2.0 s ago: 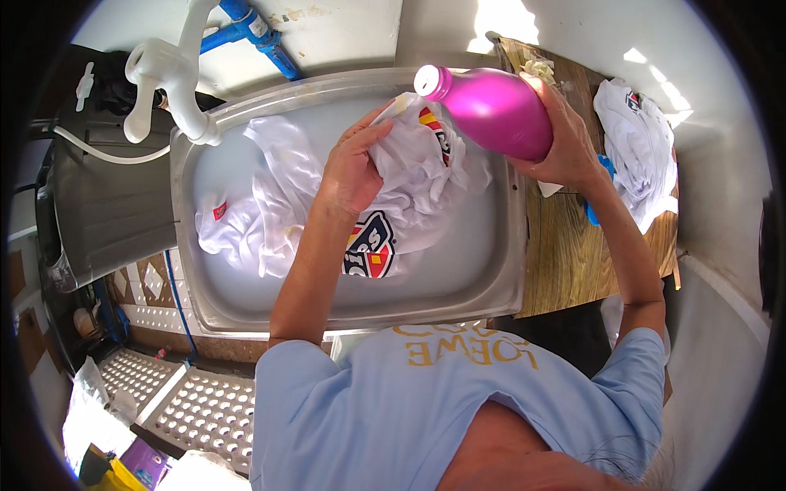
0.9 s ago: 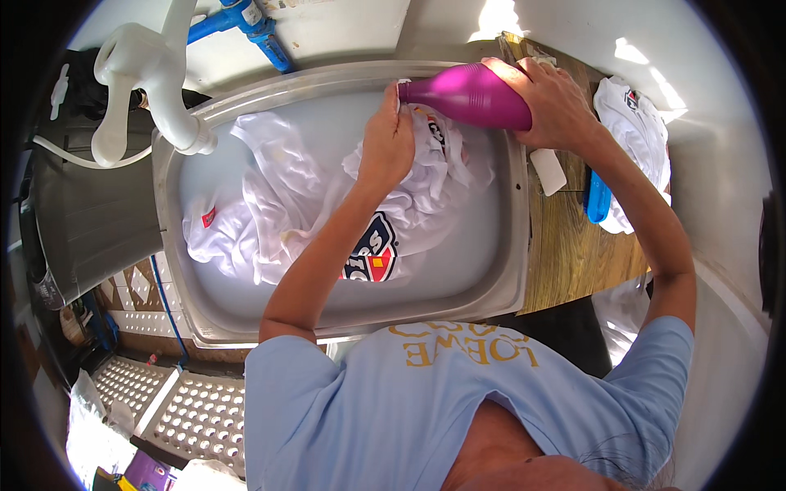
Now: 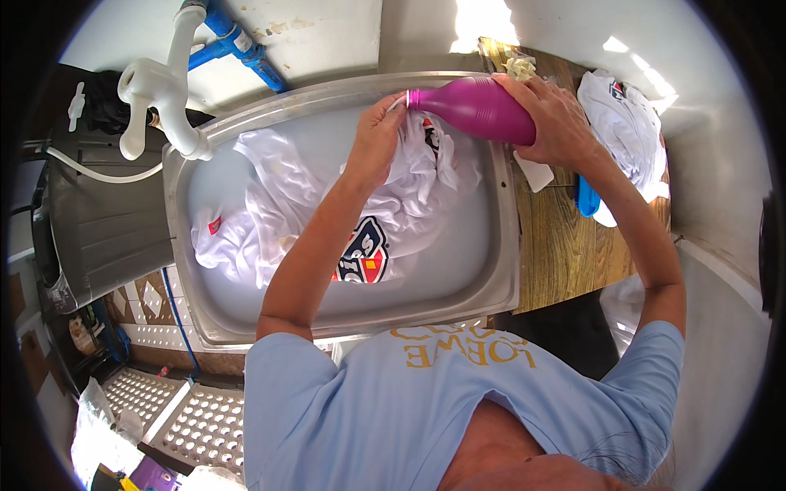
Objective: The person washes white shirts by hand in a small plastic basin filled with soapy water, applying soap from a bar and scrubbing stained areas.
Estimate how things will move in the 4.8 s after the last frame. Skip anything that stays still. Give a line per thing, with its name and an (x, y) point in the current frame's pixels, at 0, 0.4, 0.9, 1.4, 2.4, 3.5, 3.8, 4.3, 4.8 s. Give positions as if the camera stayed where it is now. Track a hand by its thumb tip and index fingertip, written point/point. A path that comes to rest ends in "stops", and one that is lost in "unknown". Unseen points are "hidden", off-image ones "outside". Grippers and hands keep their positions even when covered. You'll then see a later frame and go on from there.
magenta plastic bottle: (479, 108) (489, 114) (595, 84) stops
white shirt with logo: (395, 199) (394, 202) (396, 204) (361, 208) (348, 200) (353, 214) stops
left hand: (406, 103)/(423, 93) (411, 101)/(425, 98) (363, 86)/(370, 88) (333, 127)/(339, 125) (308, 142)/(309, 129) (352, 162)/(355, 142) (412, 157)/(416, 148) (389, 155)/(386, 153) (382, 147)/(383, 140)
right hand: (520, 133)/(498, 75) (524, 148)/(511, 82) (570, 89)/(620, 77) (462, 200)/(496, 150) (434, 129)/(430, 122) (438, 141)/(439, 130) (445, 142)/(438, 142) (407, 160)/(406, 152) (395, 154)/(396, 145)

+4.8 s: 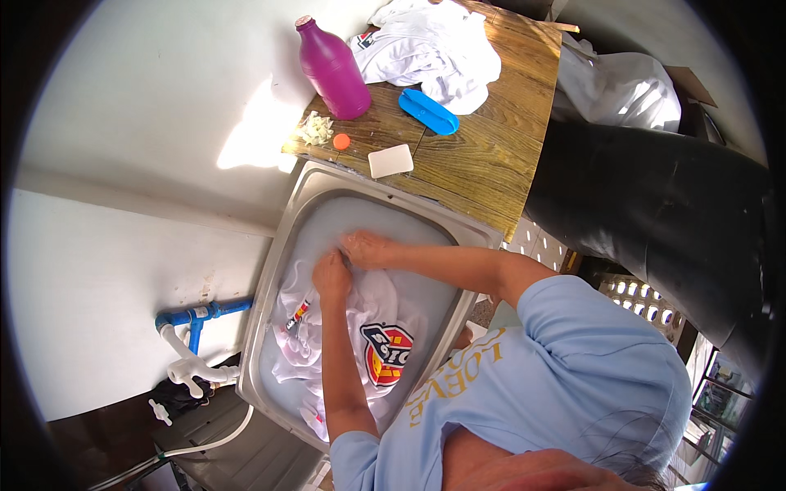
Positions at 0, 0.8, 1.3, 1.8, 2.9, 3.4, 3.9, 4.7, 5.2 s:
white shirt with logo and yellow stain: (440, 52) (446, 51) (492, 15) (613, 11) (683, 341) (630, 349) (642, 342) (655, 314) (621, 316)
left hand: (340, 262)/(336, 257) (364, 262)/(358, 250) (382, 264)/(374, 255) (413, 227)/(408, 215) (687, 282)/(685, 249) (584, 289)/(587, 274) (667, 311)/(673, 296) (664, 194)/(670, 176) (606, 255)/(603, 241)
right hand: (350, 256)/(346, 249) (417, 13)/(414, 8) unknown

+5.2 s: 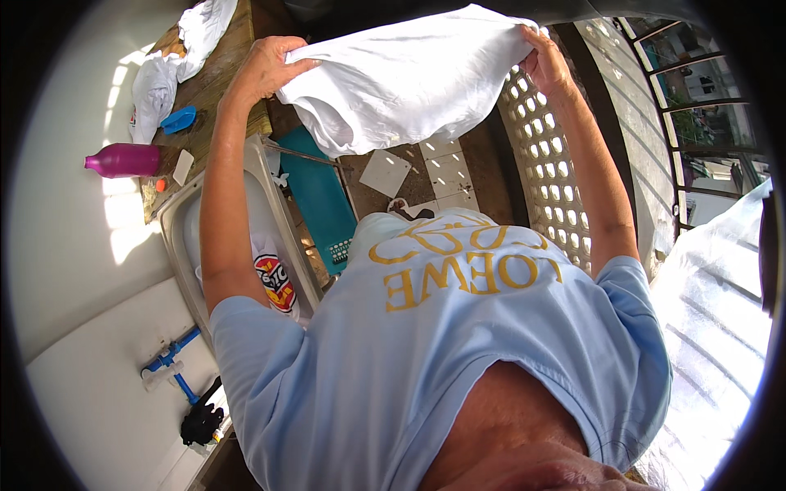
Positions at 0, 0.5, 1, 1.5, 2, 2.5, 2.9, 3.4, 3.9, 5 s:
white shirt with logo and yellow stain: (399, 80) (441, 209) (454, 246) (461, 245) (468, 210) (440, 105) (403, 89) (450, 82) (517, 83) (367, 119)
left hand: (314, 65)/(309, 60) (400, 278)/(387, 244) (421, 308)/(416, 300) (421, 311)/(420, 302) (404, 247)/(405, 243) (372, 110)/(396, 137) (358, 16)/(336, 28) (390, 126)/(378, 115) (426, 100)/(399, 68) (335, 127)/(355, 106)
right hand: (524, 30)/(510, 29) (555, 232)/(524, 239) (555, 269)/(526, 284) (552, 265)/(525, 283) (548, 192)/(523, 189) (466, 54)/(473, 43) (388, 67)/(373, 65) outside outside (368, 44)/(371, 20)

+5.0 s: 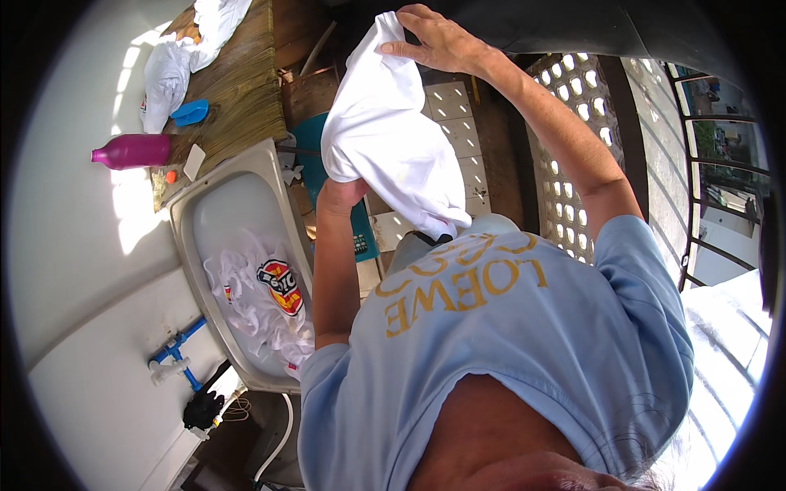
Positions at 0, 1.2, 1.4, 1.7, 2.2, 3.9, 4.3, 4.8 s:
white shirt with logo and yellow stain: (387, 135) (359, 87) (350, 87) (328, 114) (332, 106) (173, 253) (241, 233) (250, 222)
left hand: (353, 146)/(376, 120) (294, 114)/(310, 90) (345, 94)/(332, 67) (306, 118)/(298, 95) (294, 125)/(302, 118) (122, 269)/(121, 264) (226, 227)/(225, 228) (241, 219)/(240, 219)
right hand: (394, 51)/(400, 22) (394, 42)/(404, 44) (388, 71)/(360, 42) (330, 70)/(320, 77) (290, 56)/(283, 77) (213, 202)/(182, 194) (238, 228)/(218, 223) (272, 211)/(267, 206)

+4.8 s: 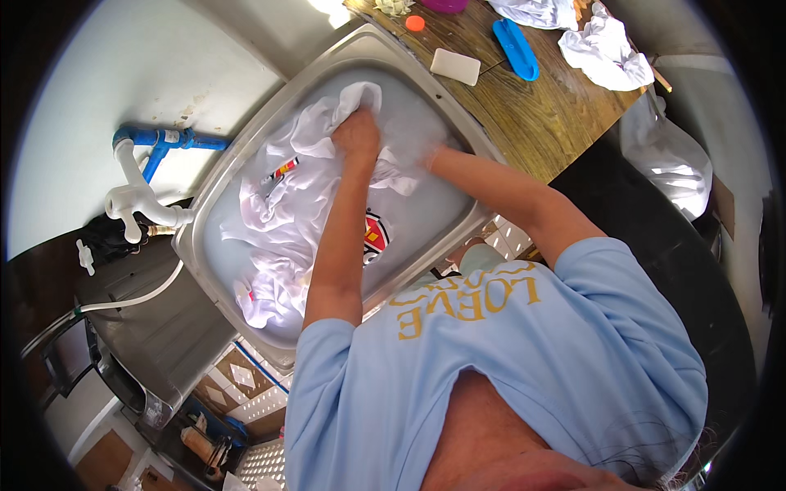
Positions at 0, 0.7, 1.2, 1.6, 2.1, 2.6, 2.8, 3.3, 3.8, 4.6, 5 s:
white shirt with logo and yellow stain: (366, 133) (357, 156) (352, 150) (345, 155) (349, 154) (350, 152) (345, 152) (352, 152) (353, 150) (339, 146) (346, 150)
white soap bar: (456, 66) (435, 56) (378, 93) (351, 108) (315, 154) (323, 118) (320, 132) (337, 103) (363, 107) (337, 115) (362, 110)
left hand: (366, 122)/(364, 118) (329, 150)/(343, 134) (338, 160)/(329, 141) (323, 152)/(321, 138) (306, 152)/(322, 125) (311, 149)/(332, 119) (310, 151)/(331, 122) (312, 147)/(336, 120) (310, 148)/(332, 124) (356, 147)/(356, 131) (336, 144)/(333, 131)
right hand: (393, 157)/(390, 144) (444, 72)/(423, 52) (369, 91)/(356, 77) (336, 98)/(325, 94) (306, 156)/(300, 140) (324, 124)/(304, 110) (324, 129)/(305, 116) (336, 108)/(323, 96) (358, 88)/(332, 89) (338, 113)/(320, 94) (361, 70)/(336, 76)

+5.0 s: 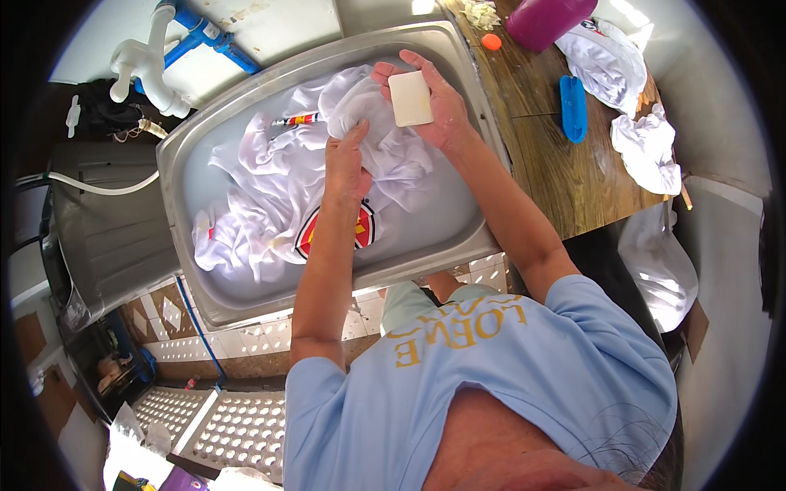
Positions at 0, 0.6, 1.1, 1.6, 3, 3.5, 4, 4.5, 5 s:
white shirt with logo and yellow stain: (375, 129) (370, 131) (374, 133) (373, 132) (378, 132) (379, 127) (391, 130) (385, 124) (379, 120)
white soap bar: (410, 98) (379, 110) (384, 111) (387, 111) (387, 108) (403, 107) (532, 116) (529, 127) (529, 127)
left hand: (369, 118)/(371, 105) (384, 120)/(373, 106) (387, 123)/(375, 107) (390, 124)/(375, 106) (385, 123)/(374, 106) (386, 118)/(383, 103) (375, 115)/(385, 104) (370, 84)/(376, 70) (356, 83)/(361, 85)
right hand: (429, 61)/(400, 56) (403, 129)/(399, 106) (407, 123)/(407, 113) (413, 118)/(410, 106) (500, 5)/outside (409, 92)/(397, 93) (528, 100)/(527, 94) (408, 49)/(358, 77) (408, 86)/(390, 76)

